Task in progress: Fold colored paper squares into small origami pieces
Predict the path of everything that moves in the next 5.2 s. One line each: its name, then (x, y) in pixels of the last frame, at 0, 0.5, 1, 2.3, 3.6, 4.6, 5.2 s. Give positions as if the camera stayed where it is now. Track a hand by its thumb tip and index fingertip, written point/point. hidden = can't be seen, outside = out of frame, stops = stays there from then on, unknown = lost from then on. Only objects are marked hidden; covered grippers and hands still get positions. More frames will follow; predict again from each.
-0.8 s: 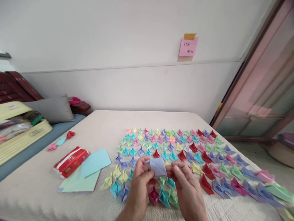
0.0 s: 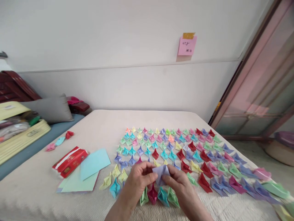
left hand: (159, 171)/(158, 172) (158, 171)/(158, 174) (157, 174)/(158, 179) (161, 172)/(162, 176) (156, 172)/(158, 173) (162, 174)/(161, 181) (158, 171)/(154, 180)
right hand: (161, 175)/(163, 179) (159, 171)/(160, 174) (165, 175)/(166, 179) (163, 174)/(163, 179) (163, 174)/(163, 179) (163, 174)/(163, 178) (162, 172)/(165, 182)

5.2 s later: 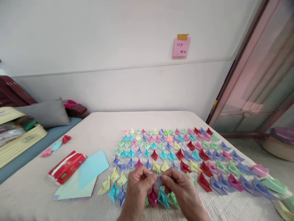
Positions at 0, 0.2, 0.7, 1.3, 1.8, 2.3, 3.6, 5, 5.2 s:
lavender origami paper boat: (158, 180) (157, 179) (156, 176) (155, 171) (155, 172) (156, 176) (160, 177) (157, 178) (157, 177)
left hand: (156, 173)/(152, 183) (154, 171)/(151, 182) (163, 177)/(159, 181) (157, 174)/(153, 161) (153, 173)/(152, 161) (151, 174)/(151, 161) (156, 173)/(158, 178) (156, 177)/(152, 179) (154, 176)/(149, 171)
right hand: (160, 173)/(164, 183) (161, 171)/(163, 184) (163, 169)/(167, 181) (164, 174)/(159, 171) (163, 176)/(159, 176) (162, 177)/(161, 180) (161, 173)/(164, 181) (158, 176)/(164, 180) (160, 174)/(166, 175)

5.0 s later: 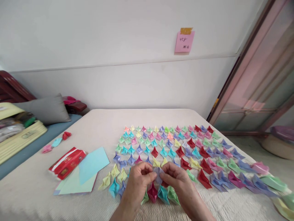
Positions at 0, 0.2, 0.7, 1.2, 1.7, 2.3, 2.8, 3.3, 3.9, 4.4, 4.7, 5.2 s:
lavender origami paper boat: (158, 174) (158, 173) (158, 172) (158, 177) (159, 172) (158, 174) (159, 177) (158, 178) (158, 171) (158, 172) (159, 174) (161, 168)
left hand: (156, 173)/(153, 176) (155, 173)/(150, 168) (160, 176)/(157, 165) (158, 172)/(158, 174) (159, 175)/(158, 170) (158, 176)/(156, 176) (157, 175)/(156, 174) (156, 175)/(158, 174) (158, 175)/(154, 165) (158, 171)/(155, 178) (156, 169)/(154, 180) (160, 172)/(159, 181)
right hand: (159, 173)/(165, 177) (161, 171)/(167, 172) (161, 173)/(164, 169) (158, 171)/(161, 179) (159, 175)/(162, 170) (160, 175)/(160, 174) (162, 175)/(162, 176) (164, 176)/(160, 178) (158, 172)/(164, 184) (158, 173)/(163, 183) (158, 173)/(166, 185) (160, 170)/(166, 183)

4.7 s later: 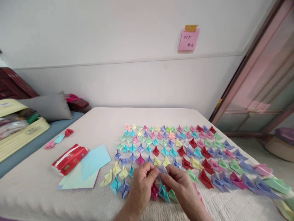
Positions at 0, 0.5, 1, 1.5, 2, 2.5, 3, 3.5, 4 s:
left hand: (158, 167)/(156, 178) (162, 170)/(161, 179) (156, 171)/(156, 173) (162, 170)/(162, 170) (159, 172)/(159, 173) (158, 172)/(160, 176) (159, 172)/(157, 162) (159, 170)/(158, 163) (160, 169)/(157, 179)
right hand: (161, 171)/(168, 183) (162, 168)/(168, 181) (165, 172)/(163, 163) (161, 171)/(164, 178) (161, 173)/(163, 174) (165, 176)/(165, 184) (164, 176)/(160, 181) (162, 172)/(162, 181) (160, 173)/(163, 184)

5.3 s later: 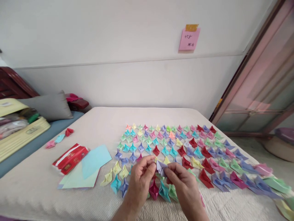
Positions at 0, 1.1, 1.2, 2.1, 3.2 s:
lavender origami paper boat: (161, 168) (159, 165) (159, 165) hidden (207, 196)
left hand: (155, 164)/(157, 158) (149, 161)/(153, 162) (149, 160)/(151, 161) (144, 157)/(145, 158) (151, 163)/(154, 165)
right hand: (165, 167)/(166, 175) (171, 169)/(169, 174) (172, 168)/(170, 174) unknown

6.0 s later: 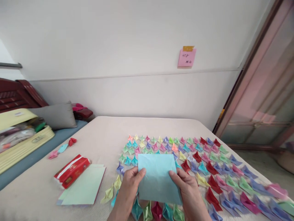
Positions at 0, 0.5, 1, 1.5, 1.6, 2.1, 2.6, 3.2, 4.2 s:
light blue paper square: (158, 177) (156, 172) (155, 167) (152, 172) (152, 173) (153, 169) (153, 173) (153, 165) (155, 168)
left hand: (146, 167)/(148, 175) (144, 168)/(142, 177) (141, 167)/(134, 158) (144, 165)/(146, 164) (143, 165)/(145, 164) (150, 171)/(145, 156) (148, 171)/(147, 163) (150, 171)/(149, 172) (151, 171)/(149, 170)
right hand: (169, 170)/(173, 180) (169, 170)/(178, 184) (169, 174)/(174, 162) (164, 179)/(163, 168) (162, 181)/(162, 169) (164, 174)/(164, 168) (163, 184)/(163, 178) (164, 176)/(172, 180) (160, 177)/(159, 179)

